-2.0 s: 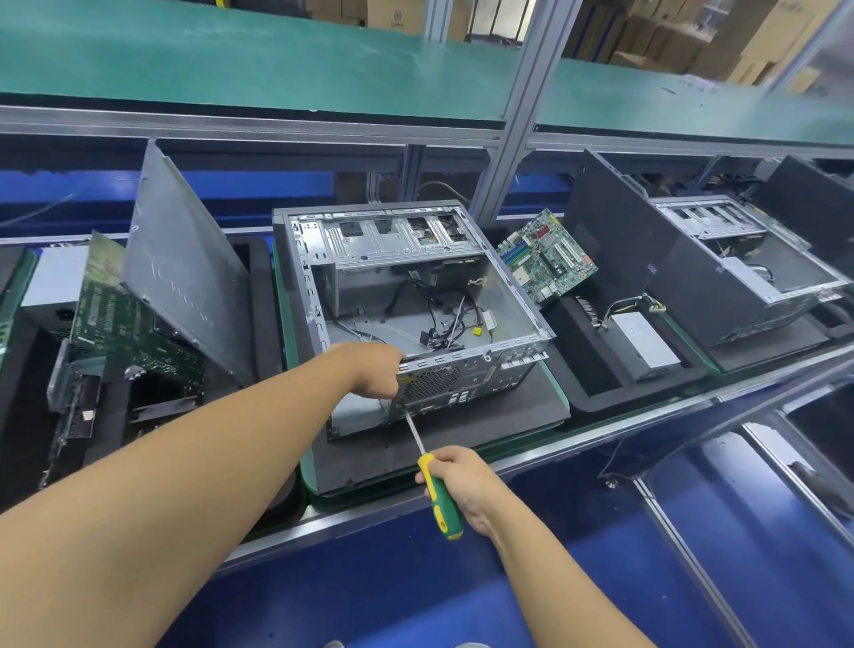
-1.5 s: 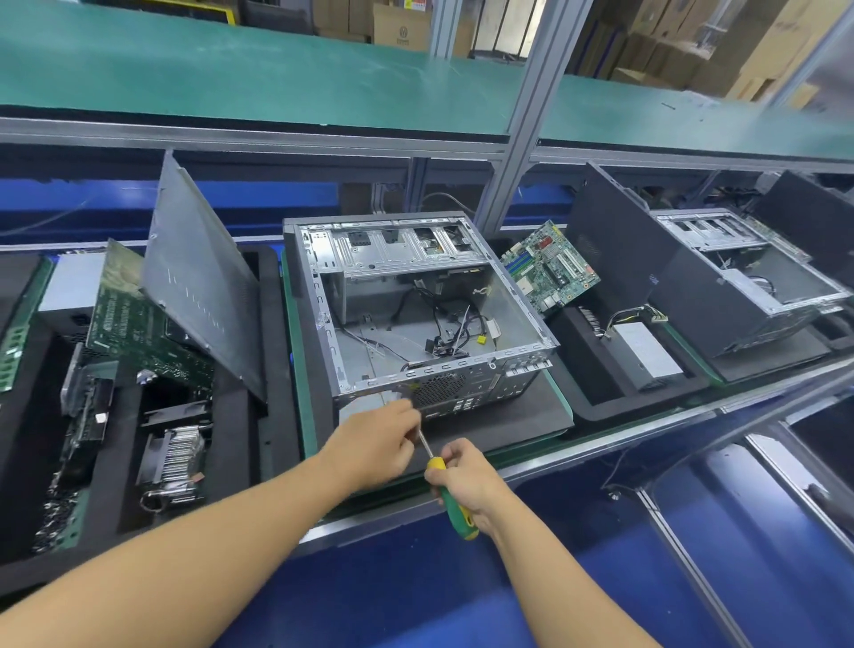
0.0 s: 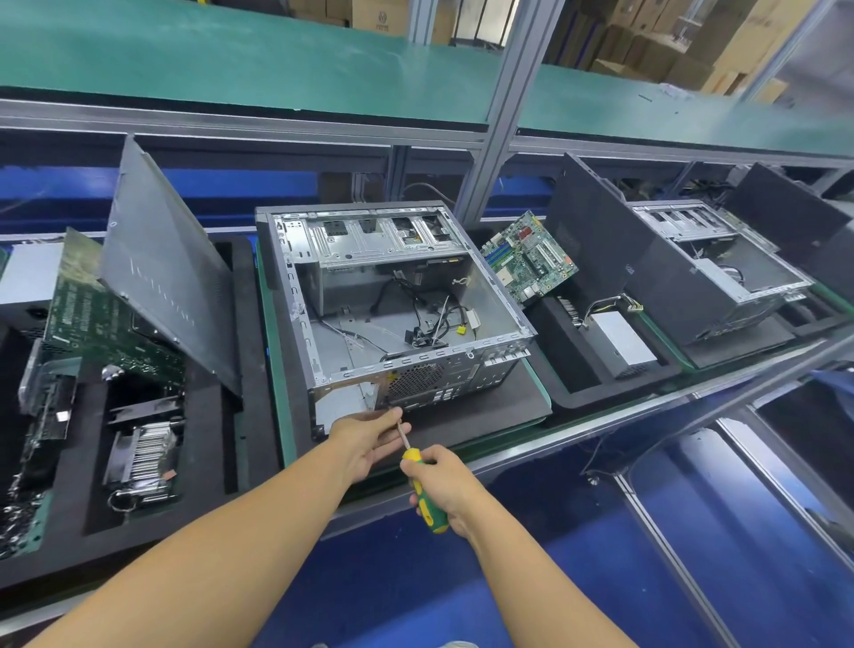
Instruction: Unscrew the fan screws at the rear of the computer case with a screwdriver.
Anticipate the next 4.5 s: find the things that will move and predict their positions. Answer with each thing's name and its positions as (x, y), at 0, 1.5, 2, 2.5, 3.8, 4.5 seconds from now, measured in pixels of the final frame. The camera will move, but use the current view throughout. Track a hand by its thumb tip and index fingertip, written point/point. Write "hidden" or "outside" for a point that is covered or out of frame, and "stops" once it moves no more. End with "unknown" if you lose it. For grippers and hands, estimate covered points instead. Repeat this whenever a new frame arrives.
green and yellow screwdriver: (420, 480) (421, 479) (422, 474) (481, 440) (592, 355) (556, 336)
left hand: (403, 415)/(395, 417) (399, 420)/(398, 418) (393, 407)/(392, 409) (440, 431)/(442, 441) (554, 323)/(525, 339) (490, 311)/(477, 307)
right hand: (404, 461)/(408, 464) (415, 456)/(403, 470) (406, 455)/(410, 458) (452, 422)/(456, 432) (584, 361)/(594, 360) (552, 328)/(544, 329)

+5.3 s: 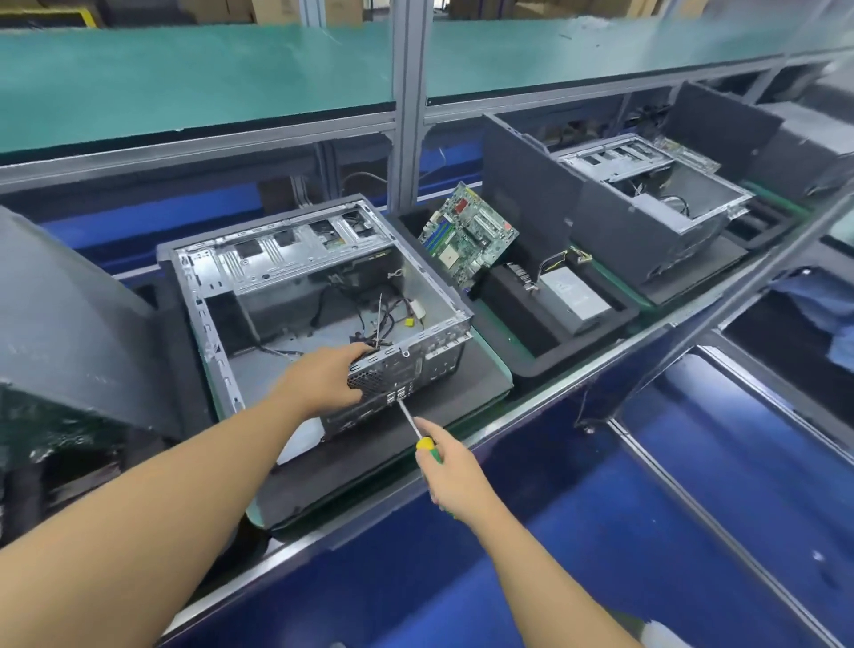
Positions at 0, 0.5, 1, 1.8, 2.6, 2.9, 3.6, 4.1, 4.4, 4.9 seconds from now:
right hand: (423, 445)/(409, 418) (408, 437)/(396, 411) (409, 437)/(397, 412) (410, 440)/(399, 413) (406, 435)/(414, 451) (408, 432)/(393, 454) (406, 436)/(415, 449) (416, 437)/(403, 448) (411, 437)/(414, 445) (406, 438)/(389, 457)

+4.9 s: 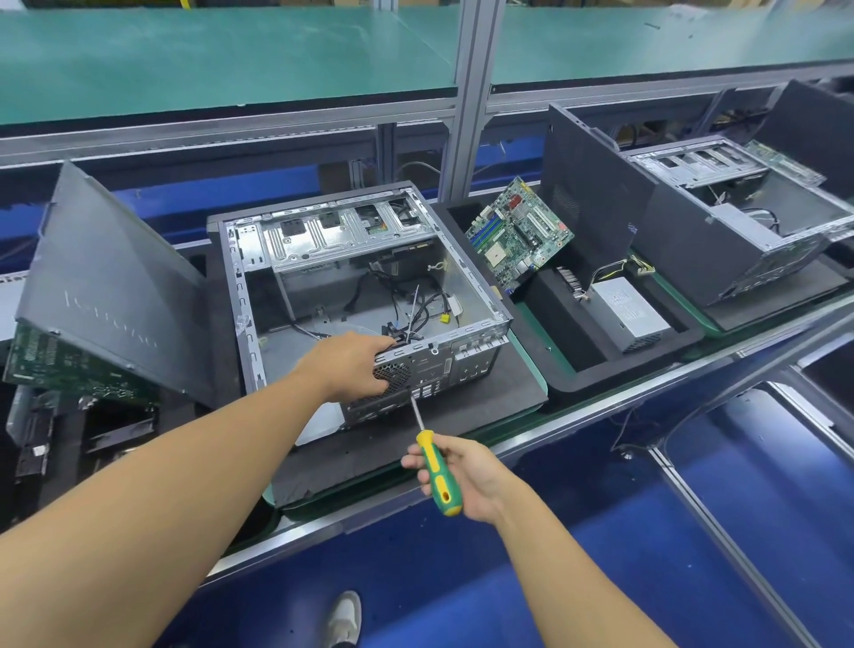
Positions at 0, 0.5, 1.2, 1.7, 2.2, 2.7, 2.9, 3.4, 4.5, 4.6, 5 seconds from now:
right hand: (425, 440)/(406, 456) (433, 434)/(434, 456) (438, 438)/(409, 446) (436, 431)/(435, 447) (432, 437)/(405, 448) (435, 429)/(442, 443) (427, 435)/(422, 451) (434, 438)/(410, 437) (428, 437)/(413, 464) (434, 435)/(423, 458) (436, 437)/(425, 459)

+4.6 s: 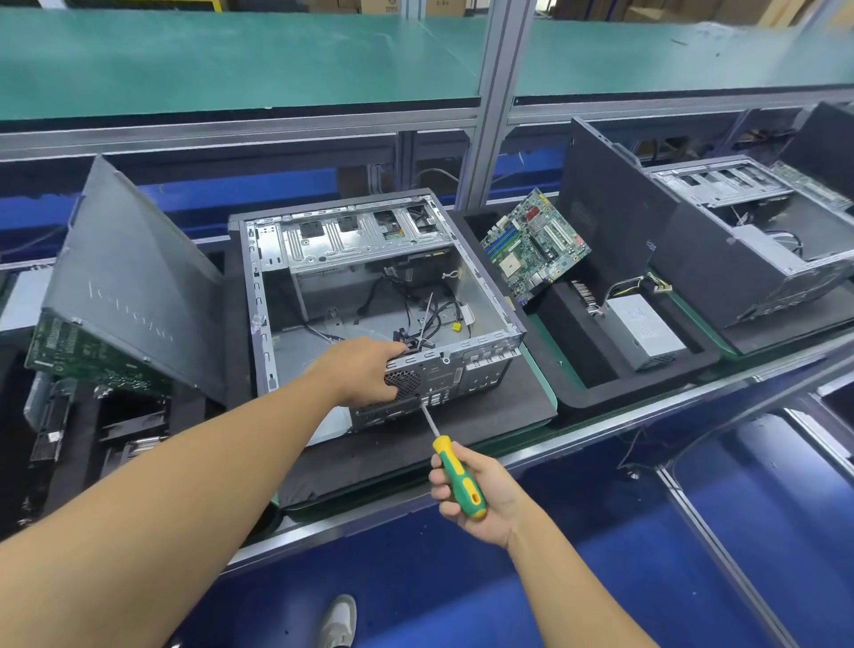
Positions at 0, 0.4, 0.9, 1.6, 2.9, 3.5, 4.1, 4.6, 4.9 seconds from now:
left hand: (398, 381)/(409, 343) (399, 381)/(410, 342) (396, 382)/(409, 343) (395, 390)/(406, 348) (395, 388)/(410, 361) stops
right hand: (442, 445)/(430, 468) (443, 447)/(431, 468) (440, 446)/(450, 469) (442, 446)/(427, 467) (439, 441)/(447, 462) (437, 448)/(426, 458) (445, 445)/(434, 462) (442, 446)/(431, 462) (442, 441)/(448, 450)

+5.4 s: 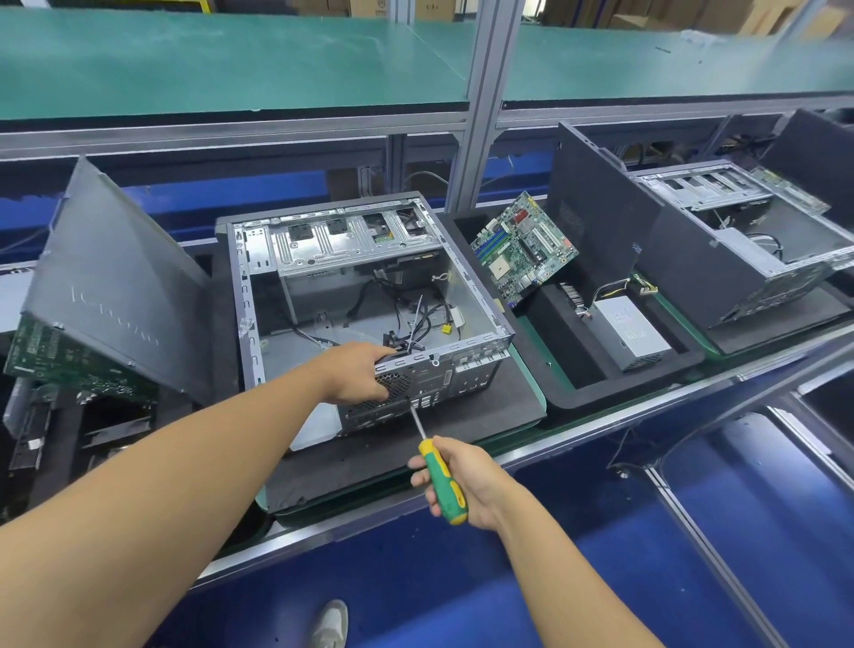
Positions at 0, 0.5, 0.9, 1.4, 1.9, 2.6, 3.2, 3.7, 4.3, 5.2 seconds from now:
right hand: (427, 441)/(408, 468) (430, 445)/(435, 468) (432, 445)/(427, 470) (430, 445)/(424, 468) (435, 441)/(440, 468) (434, 445)/(417, 470) (429, 447)/(439, 460) (430, 452)/(434, 458) (433, 450)/(423, 463) (431, 450)/(431, 468)

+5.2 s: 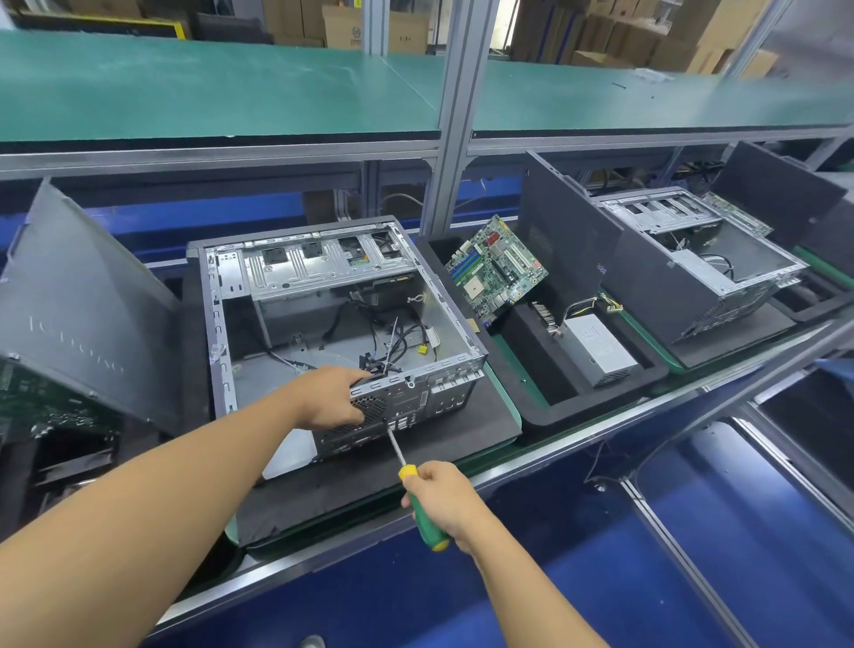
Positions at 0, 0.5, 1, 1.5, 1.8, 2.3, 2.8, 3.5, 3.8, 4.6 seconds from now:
left hand: (360, 414)/(374, 386) (361, 414)/(374, 385) (361, 413)/(376, 384) (360, 413)/(375, 386) (361, 414)/(374, 383) (360, 414)/(374, 388) (359, 414)/(374, 389) (359, 415)/(377, 391) (361, 415)/(377, 388) (391, 419)/(389, 431)
right hand: (408, 473)/(408, 491) (409, 469)/(408, 480) (405, 474)/(415, 475) (410, 475)/(400, 488) (408, 479)/(410, 479) (407, 473)/(399, 486) (400, 476)/(415, 473) (403, 473)/(413, 475) (401, 476)/(415, 470) (404, 470)/(419, 464)

